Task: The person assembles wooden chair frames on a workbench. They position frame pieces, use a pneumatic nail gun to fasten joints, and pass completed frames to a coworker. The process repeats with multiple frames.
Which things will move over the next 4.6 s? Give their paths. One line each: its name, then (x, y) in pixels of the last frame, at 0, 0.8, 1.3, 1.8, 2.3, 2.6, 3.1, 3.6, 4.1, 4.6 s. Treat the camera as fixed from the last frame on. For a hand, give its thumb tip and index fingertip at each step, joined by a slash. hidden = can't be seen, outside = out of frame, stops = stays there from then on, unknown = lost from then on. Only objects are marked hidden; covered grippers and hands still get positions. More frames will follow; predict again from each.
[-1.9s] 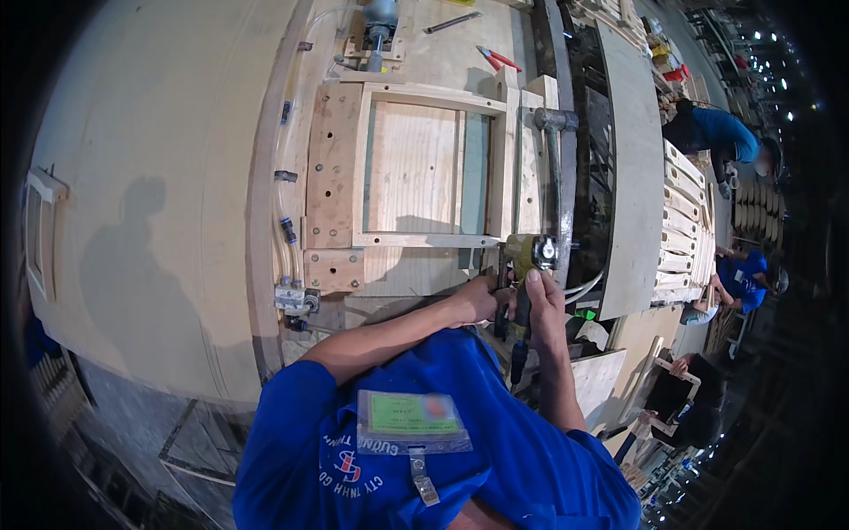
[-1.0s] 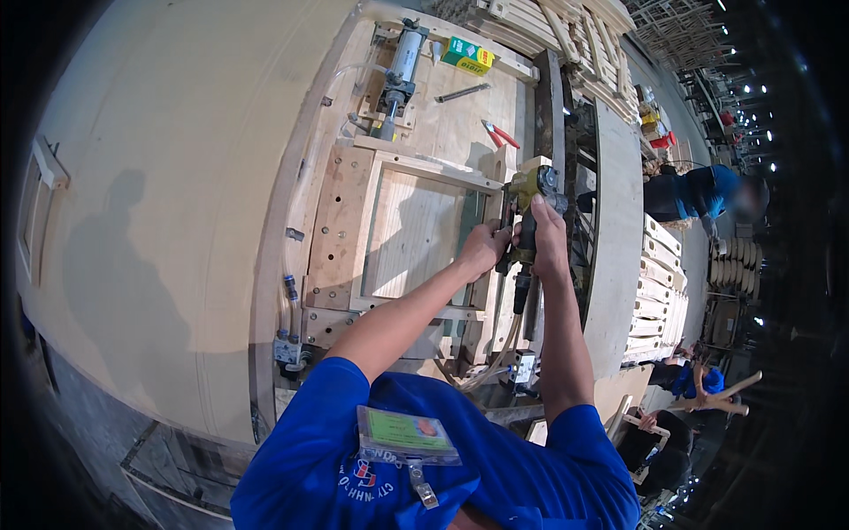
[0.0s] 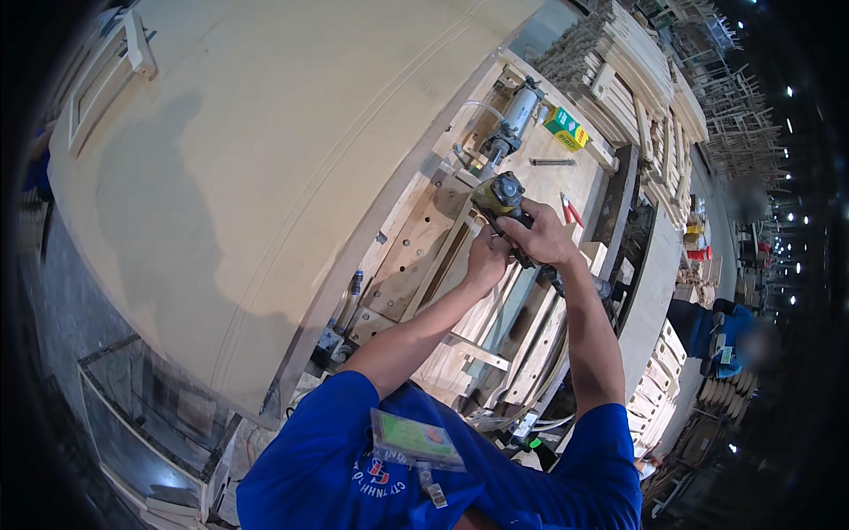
yellow-green pneumatic nail gun: (504, 208) (475, 304) (431, 330) (508, 367) (622, 418) (610, 417) (611, 434) stops
left hand: (508, 236)/(512, 231) (484, 321)/(484, 328) (464, 342)/(476, 344) (451, 364)/(449, 354) (398, 355)/(401, 346) (462, 374)/(464, 359) (457, 350)/(463, 336) (460, 349)/(462, 332) (468, 352)/(471, 336) (469, 350)/(473, 334)
right hand: (501, 222)/(503, 213) (484, 322)/(481, 317) (450, 347)/(441, 326) (514, 366)/(513, 369) (604, 414)/(610, 414) (598, 409)/(615, 407) (519, 431)/(517, 424) (534, 424)/(533, 416) (531, 396)/(538, 390) (510, 324)/(533, 312)

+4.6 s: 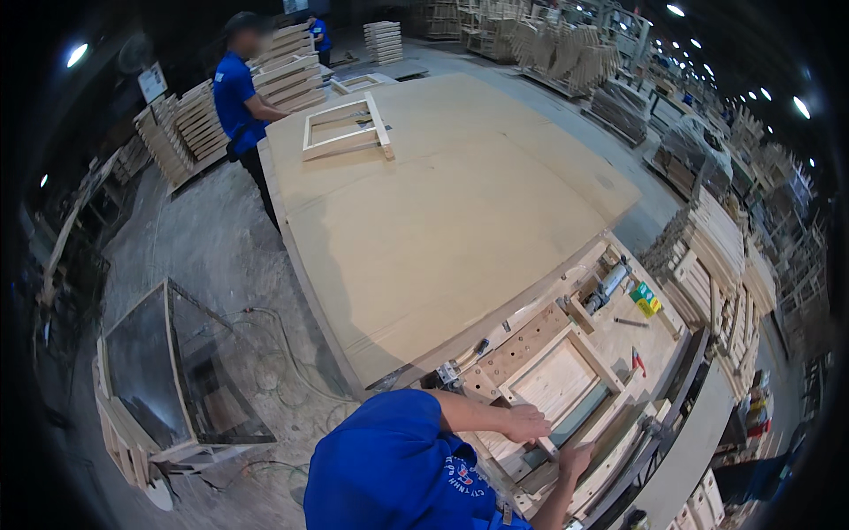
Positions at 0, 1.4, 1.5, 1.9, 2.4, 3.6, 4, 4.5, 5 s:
wooden chair frame: (565, 395) (403, 250) (388, 249) (383, 222) (363, 188) (369, 195) stops
left hand: (532, 446)/(539, 435) (430, 299)/(417, 284) (420, 297)/(407, 283) (404, 267)/(394, 252) (364, 239)/(342, 218) (409, 272)/(394, 256) (409, 272)/(394, 257) (417, 271)/(405, 259) (459, 308)/(452, 295)
right hand: (569, 444)/(591, 441) (603, 446)/(603, 436) (600, 445)/(599, 435) (578, 444)/(579, 435) (542, 471)/(544, 461) (451, 482)/(458, 473) (444, 494)/(452, 486) (442, 495)/(449, 488) outside

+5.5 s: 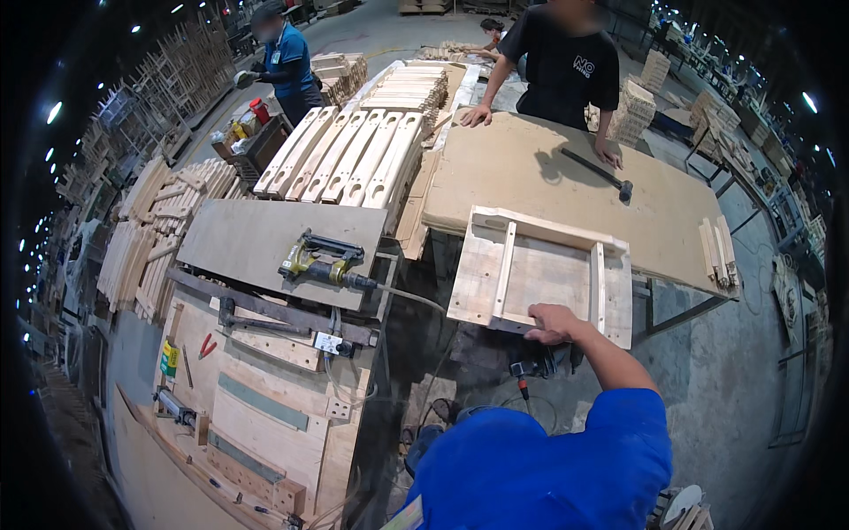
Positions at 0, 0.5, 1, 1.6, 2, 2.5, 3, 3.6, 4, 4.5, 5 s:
wooden chair frame: (550, 276) (489, 315) (480, 301) (301, 339) (248, 400) (253, 409) (259, 415) (251, 419) (253, 416) (267, 409) (269, 407)
metal-handled mallet: (252, 319) (252, 319) (252, 319) (252, 319) (252, 319) (252, 319) (252, 319) (252, 319) (252, 319) (252, 319) (242, 334)
left hand: (251, 497)/(242, 497) (455, 347)/(457, 343) (472, 315)/(446, 313) (257, 389)/(233, 384) (288, 429)/(266, 420) (286, 438)/(283, 440) (292, 444)/(287, 448) (265, 485)/(253, 485) (264, 441)/(261, 441) (272, 423)/(279, 427) (272, 423)/(280, 427)
right hand: (525, 338)/(531, 319) (448, 324)/(442, 323) (527, 316)/(534, 306) (382, 322)/(370, 284) (275, 364)/(263, 339) (269, 372)/(260, 358) (270, 388)/(254, 368) (277, 438)/(269, 424) (288, 408)/(273, 393) (320, 338)/(309, 321) (276, 354)/(267, 336)

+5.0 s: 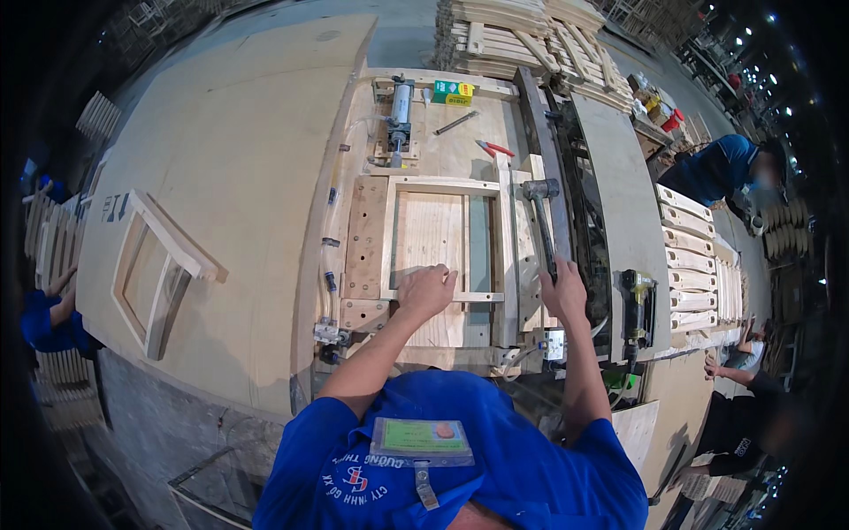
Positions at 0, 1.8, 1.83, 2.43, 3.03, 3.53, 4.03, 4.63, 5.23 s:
yellow-green pneumatic nail gun: (637, 306) (637, 306) (637, 306) (637, 306) (637, 306) (641, 306) (622, 319) (529, 321) (530, 318)
metal-handled mallet: (543, 215) (545, 103) (523, 112) (426, 181) (570, 218) (559, 211) stops
left hand: (455, 273)/(445, 277) (455, 274)/(446, 273) (458, 274)/(449, 273) (459, 275)/(449, 275) (457, 273)/(448, 278) (454, 274)/(442, 276) (497, 317)/(496, 314) (526, 339)/(523, 351) (527, 334)/(526, 346)
right hand: (544, 274)/(558, 257) (508, 170)/(492, 183) (485, 183)/(482, 192) (440, 216)/(451, 226) (549, 250)/(554, 249) (625, 304)/(644, 297) (632, 314)/(612, 328) (531, 311)/(518, 331) (531, 303)/(520, 324)

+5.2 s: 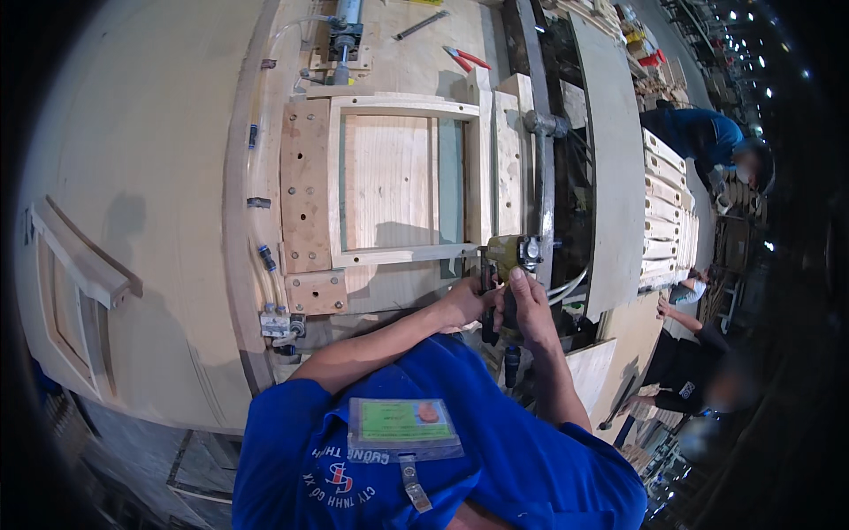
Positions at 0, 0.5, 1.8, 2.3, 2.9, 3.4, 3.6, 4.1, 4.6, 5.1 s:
yellow-green pneumatic nail gun: (509, 274) (513, 130) (384, 91) (373, 95) (382, 141) (374, 243) (372, 246) (518, 271) (612, 271) (624, 280)
left hand: (503, 288)/(502, 301) (498, 152)/(504, 158) (408, 116)/(404, 107) (396, 114)/(396, 102) (414, 163)/(409, 156) (415, 252)/(415, 250) (416, 251)/(413, 251) (355, 293)/(344, 280) (338, 299)/(331, 288) (423, 274)/(423, 246)
right hand: (517, 265)/(499, 283) (499, 127)/(502, 141) (395, 113)/(409, 105) (392, 112)/(409, 102) (397, 163)/(401, 150) (404, 262)/(398, 252) (403, 262)/(399, 249) (510, 279)/(511, 271) (599, 272)/(619, 255) (593, 266)/(609, 256)

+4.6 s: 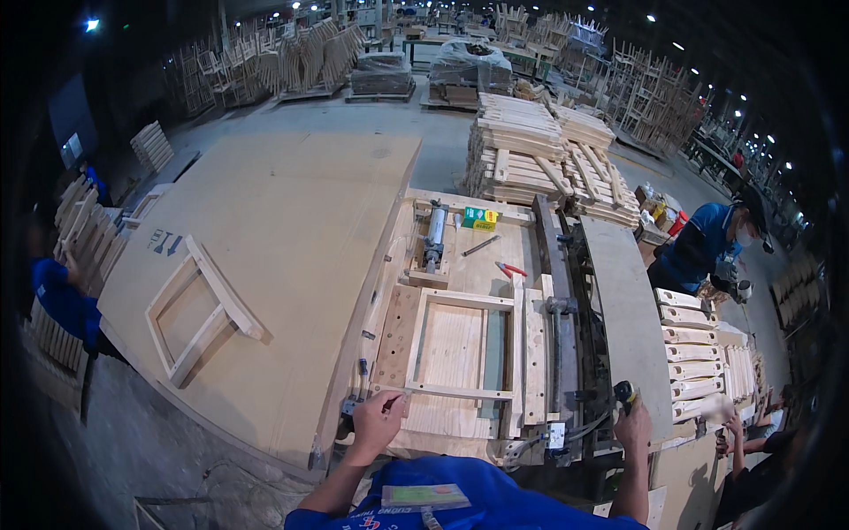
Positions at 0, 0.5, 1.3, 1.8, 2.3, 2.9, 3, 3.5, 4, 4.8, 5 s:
wooden chair frame: (464, 347) (464, 347) (464, 347) (464, 347) (466, 346) (467, 343) (470, 333) (421, 273) (225, 310) (142, 278) (142, 278)
left hand: (402, 402)/(400, 395) (467, 409)/(468, 388) (473, 402)/(470, 389) (474, 403)/(470, 389) (475, 401)/(472, 389) (479, 401)/(476, 388) (487, 392)/(484, 379) (448, 357)/(437, 346) (248, 339)/(236, 333) (224, 333)/(213, 334) (230, 337)/(215, 336)
right hand: (620, 411)/(637, 392) (614, 407)/(627, 395) (544, 442)/(546, 439) (563, 431)/(565, 430) (513, 380)/(528, 363) (509, 361)/(526, 348) (520, 349)/(536, 333) (539, 301)/(540, 275) (545, 355)/(542, 338) (473, 440)/(471, 424) (471, 455)/(471, 438)

